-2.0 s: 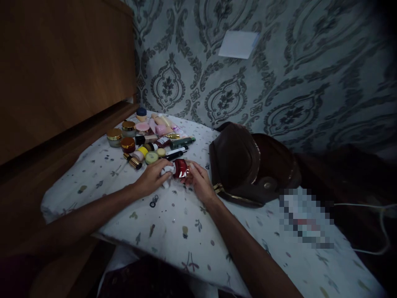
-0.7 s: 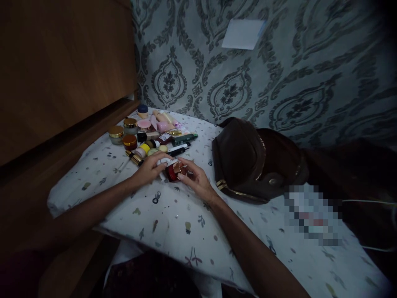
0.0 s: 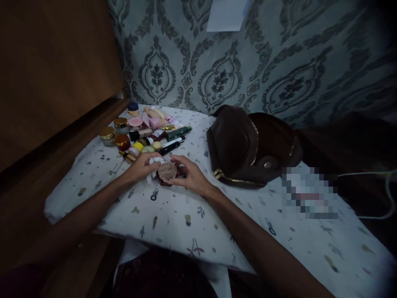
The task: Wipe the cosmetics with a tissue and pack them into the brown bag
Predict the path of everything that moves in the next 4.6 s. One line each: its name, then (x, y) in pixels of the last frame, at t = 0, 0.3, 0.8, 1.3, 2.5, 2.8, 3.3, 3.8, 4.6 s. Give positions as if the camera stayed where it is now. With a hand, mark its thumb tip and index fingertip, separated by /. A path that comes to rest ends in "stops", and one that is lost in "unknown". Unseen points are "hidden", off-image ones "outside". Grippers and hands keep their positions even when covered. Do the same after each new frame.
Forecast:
red jar with metallic lid: (168, 172) (168, 173) (171, 170) (171, 172) (177, 174) (178, 173) (179, 171) (177, 173) (174, 170)
white tissue: (155, 164) (155, 164) (154, 162) (155, 163) (173, 178) (174, 172) (171, 173) (169, 173) (163, 167)
left hand: (162, 164)/(164, 163) (163, 162)/(166, 160) (162, 159)/(165, 156) (162, 160)/(164, 158) (173, 180)/(181, 179) (174, 178)/(182, 172) (173, 184)/(180, 182) (168, 173)/(175, 169) (164, 168)/(169, 162)
right hand: (166, 183)/(166, 157) (165, 188)/(165, 167) (168, 181)/(170, 160) (167, 183)/(168, 162) (165, 185)/(172, 146) (165, 182)/(167, 154) (169, 180)/(166, 164) stops

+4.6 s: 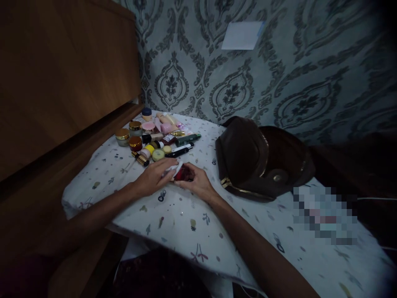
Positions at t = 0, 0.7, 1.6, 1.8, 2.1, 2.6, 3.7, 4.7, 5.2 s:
red jar with metallic lid: (183, 174) (180, 169) (189, 165) (189, 167) (189, 168) (192, 165) (199, 166) (196, 159) (195, 161)
white tissue: (174, 169) (167, 165) (176, 163) (176, 162) (179, 162) (168, 167) hidden (188, 158) (175, 155)
left hand: (175, 171)/(180, 165) (176, 154)/(173, 162) (187, 172)/(180, 153) (186, 167)/(181, 157) (186, 161)/(183, 159) (176, 163)/(167, 173) (191, 164)/(202, 148) (188, 162)/(193, 161) (181, 157)/(183, 154)
right hand: (174, 182)/(177, 168) (176, 181)/(179, 162) (178, 175)/(188, 160) (179, 177)/(186, 161) (180, 177)/(184, 163) (189, 171)/(191, 158) (204, 155)/(198, 157) (206, 155)/(199, 155) (202, 160)/(197, 156)

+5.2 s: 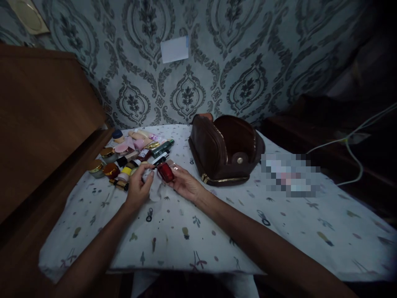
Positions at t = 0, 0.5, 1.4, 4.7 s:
white tissue: (148, 172) (152, 181) hidden (162, 188)
left hand: (152, 172)/(155, 169) (158, 180)/(158, 179) (163, 188)/(162, 169) (170, 189)/(168, 183)
right hand: (171, 169)/(169, 166) (165, 176)/(168, 163) (159, 186)/(161, 166) unknown

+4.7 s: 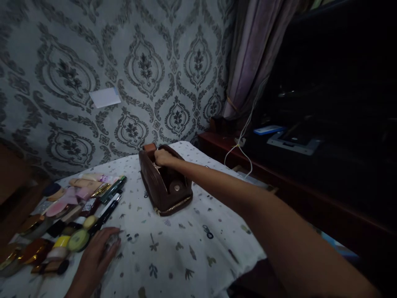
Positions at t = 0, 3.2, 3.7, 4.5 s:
left hand: (118, 242)/(119, 233) (118, 243)/(120, 235) (118, 243)/(120, 236) (117, 257)/(120, 235)

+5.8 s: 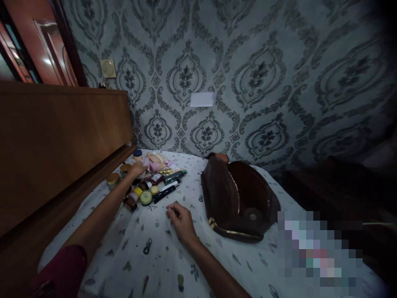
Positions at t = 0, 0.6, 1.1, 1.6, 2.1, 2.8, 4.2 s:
glass jar with gold lid: (125, 170) (125, 170) (125, 170) (125, 170) (125, 170) (125, 170) (167, 208)
right hand: (169, 209)/(164, 210) (169, 210)/(164, 210) (168, 210)/(164, 211) (168, 210)/(165, 213) (168, 210)/(165, 212) (167, 210)/(164, 211) (159, 219)/(163, 199)

